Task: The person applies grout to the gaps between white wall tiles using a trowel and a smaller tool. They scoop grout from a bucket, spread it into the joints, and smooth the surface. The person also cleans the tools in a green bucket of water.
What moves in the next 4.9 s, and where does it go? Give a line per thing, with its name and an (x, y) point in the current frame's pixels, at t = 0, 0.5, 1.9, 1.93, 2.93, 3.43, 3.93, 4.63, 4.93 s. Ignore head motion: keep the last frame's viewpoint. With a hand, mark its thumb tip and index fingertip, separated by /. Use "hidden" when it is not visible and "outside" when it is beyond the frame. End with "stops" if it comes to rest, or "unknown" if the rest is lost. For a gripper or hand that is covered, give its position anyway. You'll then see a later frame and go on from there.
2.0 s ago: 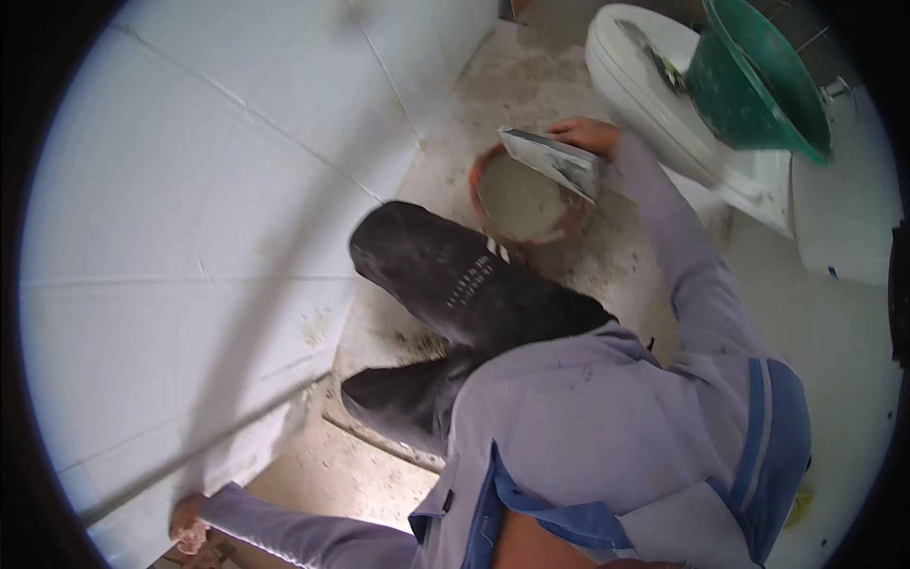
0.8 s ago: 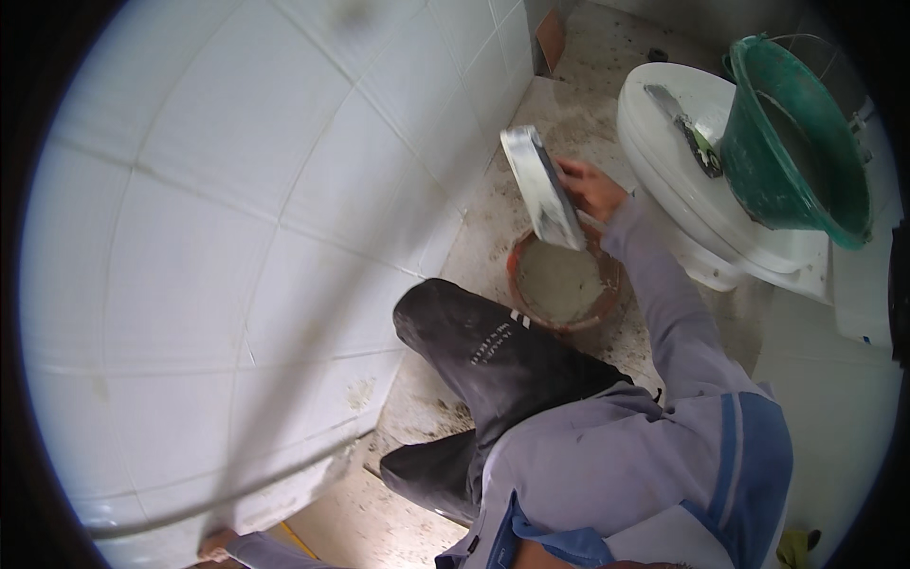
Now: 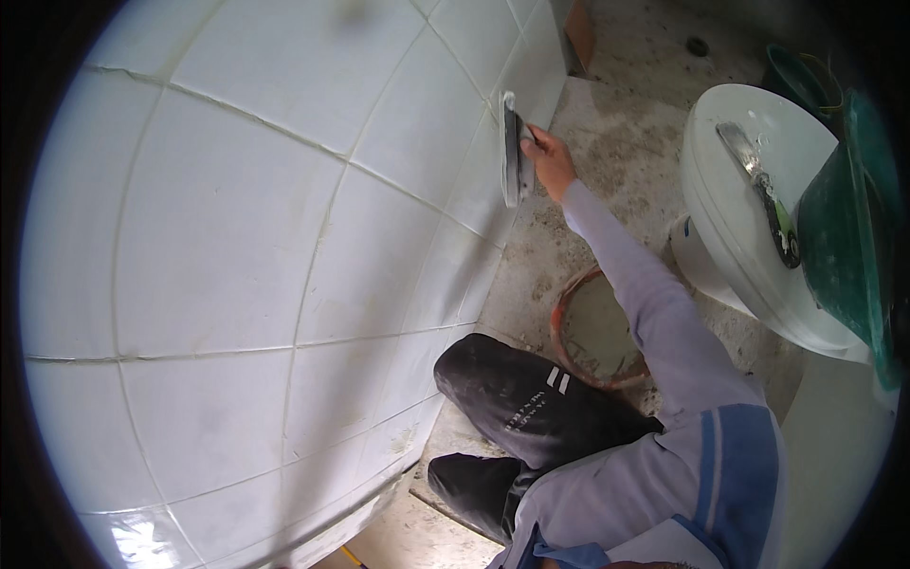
grey rectangular grout trowel: (513, 149) (508, 119) (408, 148) (396, 180) (583, 278) (527, 256) (440, 368) (490, 462) (512, 456)
orange bucket of grout: (600, 329) (600, 329) (600, 329) (600, 329) (599, 339) (522, 445) (504, 480) (461, 514) (462, 514)
left hand: (234, 549)/(234, 538) (231, 544)/(231, 534) outside/(250, 563) (251, 568)/(251, 563) (575, 343)/(589, 338) (474, 438)/(505, 428) (427, 499)/(455, 487) (413, 516)/(440, 499) (413, 510)/(443, 485)
right hand: (519, 143)/(517, 125) (519, 125)/(518, 102) (421, 152)/(419, 121) (414, 176)/(411, 142) (558, 264)/(549, 250) (522, 245)/(525, 241) (440, 367)/(442, 329) (470, 463)/(467, 458) (487, 465)/(495, 453)

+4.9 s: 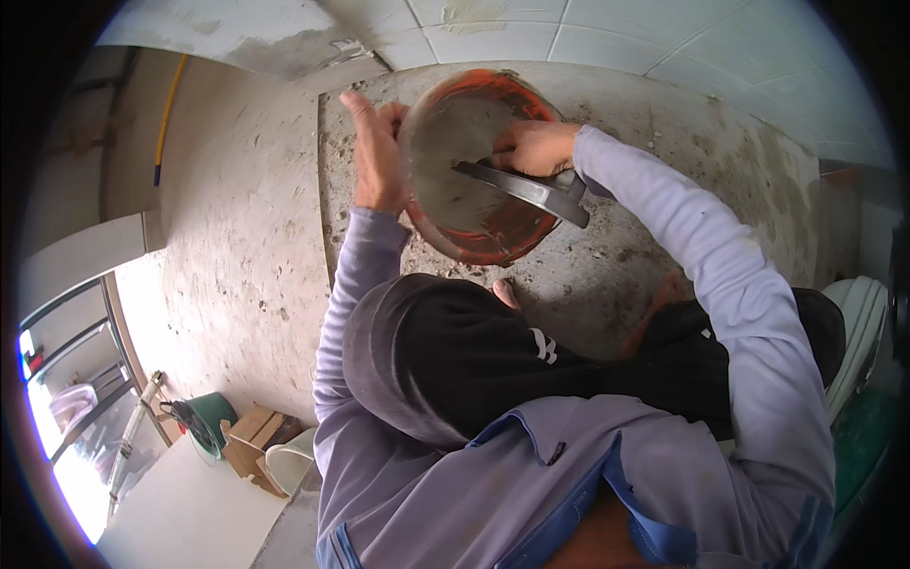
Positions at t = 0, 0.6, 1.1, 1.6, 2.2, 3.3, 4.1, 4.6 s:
grey rectangular grout trowel: (526, 191) (508, 209) (705, 136) (711, 117) (686, 111) (704, 99) (651, 94) (670, 115)
orange bucket of grout: (481, 165) (487, 164) (372, 191) (338, 255) stops
left hand: (348, 97)/(417, 119) (344, 96)/(433, 120) (243, 218)/(292, 190) (200, 304)/(223, 292) (503, 147)/(492, 150) (507, 163)/(493, 166) (499, 183)/(489, 186) (476, 178)/(464, 186)
right hand: (494, 162)/(504, 166) (494, 195)/(475, 191) (714, 100)/(673, 111) (725, 124)/(723, 113) (699, 110)/(697, 105) (721, 99)/(725, 90) (671, 94)/(673, 85) (688, 110)/(687, 93)

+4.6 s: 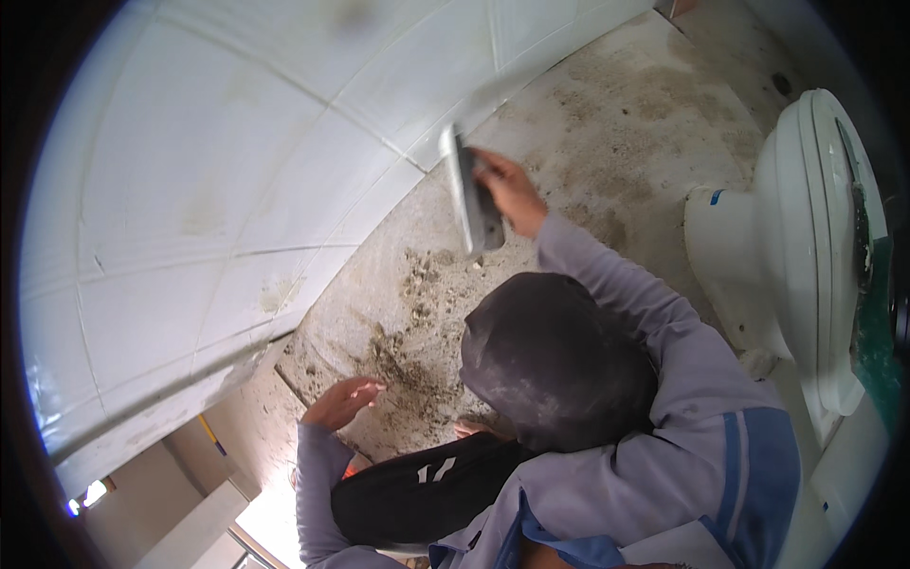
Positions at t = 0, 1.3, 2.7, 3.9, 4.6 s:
grey rectangular grout trowel: (468, 192) (511, 121) (540, 132) (437, 197) (401, 263)
left hand: (375, 390)/(380, 388) (351, 356)/(361, 369) (361, 356)/(373, 373) (392, 400)/(397, 397) (376, 434)/(384, 428)
right hand: (474, 171)/(466, 150) (523, 97)/(522, 82) (547, 98)/(538, 84) (446, 183)/(450, 147) (404, 248)/(403, 220)

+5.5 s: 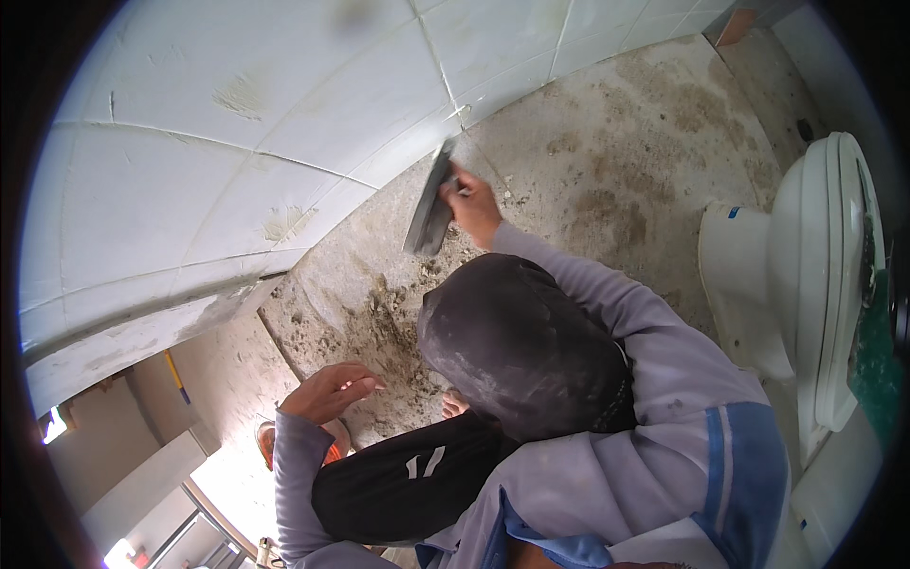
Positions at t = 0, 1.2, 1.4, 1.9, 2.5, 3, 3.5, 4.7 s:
grey rectangular grout trowel: (431, 201) (417, 216) (450, 175) (447, 164) (445, 248) (362, 222) (373, 233) (331, 273)
left hand: (374, 384)/(381, 389) (375, 386)/(379, 388) (377, 382)/(382, 386) (374, 385)/(379, 384) (412, 506)/(418, 454) (380, 521)/(379, 481) stops
right hand: (439, 187)/(442, 162) (424, 196)/(422, 172) (463, 162)/(470, 139) (462, 149)/(460, 133) (438, 233)/(441, 226) (373, 210)/(384, 194) (381, 218)/(387, 203) (332, 254)/(329, 233)

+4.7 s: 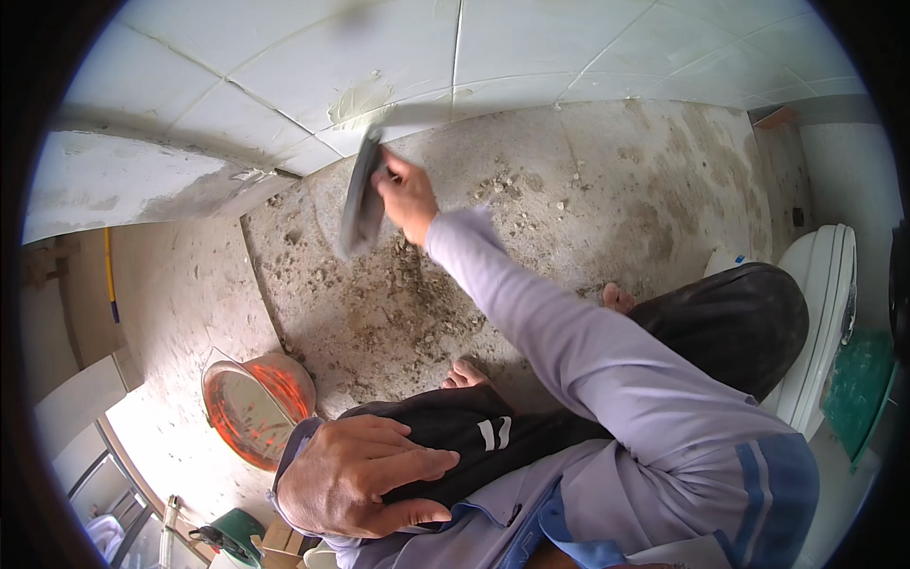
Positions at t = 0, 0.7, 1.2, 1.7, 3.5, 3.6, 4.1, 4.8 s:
grey rectangular grout trowel: (363, 193) (380, 192) (370, 195) (369, 207) (326, 199) (403, 138) (405, 79) (347, 171)
right hand: (375, 170)/(377, 148) (397, 170)/(396, 149) (376, 173)/(386, 138) (379, 183)/(387, 154) (330, 176)/(341, 134) (415, 114)/(450, 78) (418, 65)/(471, 35) (375, 132)/(394, 94)

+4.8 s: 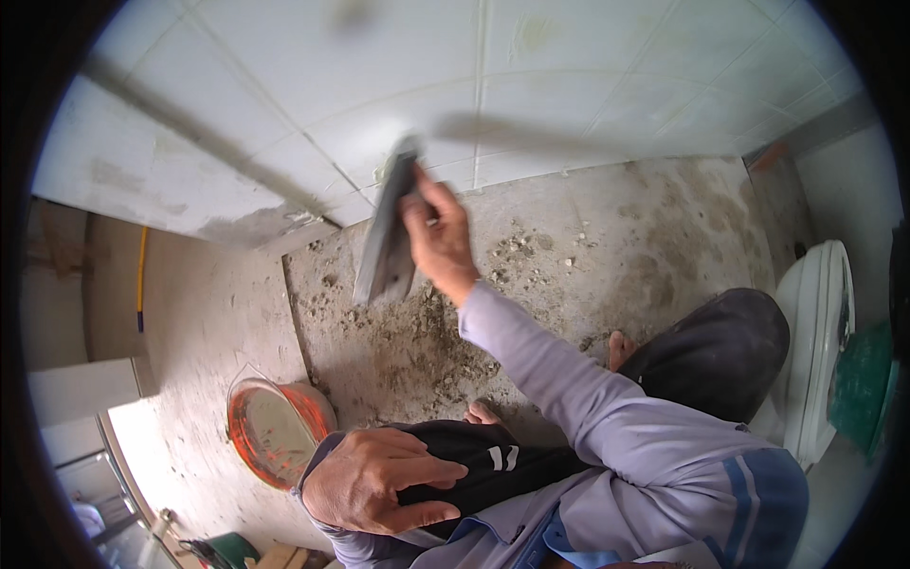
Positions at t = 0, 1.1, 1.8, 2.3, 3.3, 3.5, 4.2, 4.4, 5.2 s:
grey rectangular grout trowel: (388, 223) (434, 240) (460, 128) (464, 131) (453, 230) (417, 205) (372, 237) (411, 229) (367, 257)
left hand: (454, 514)/(459, 475) (466, 501)/(466, 466) (469, 495)/(458, 467) (445, 504)/(434, 482) (362, 360)/(417, 363) (347, 486)/(371, 421) (523, 523)/(527, 477) (517, 528)/(519, 484) (513, 540)/(520, 505)
right hand: (414, 193)/(428, 163) (441, 215)/(436, 183) (469, 170)/(464, 163) (473, 170)/(470, 163) (465, 202)/(468, 190) (430, 194)/(454, 174) (390, 216)/(412, 196) (412, 218)/(431, 194) (375, 238)/(390, 208)

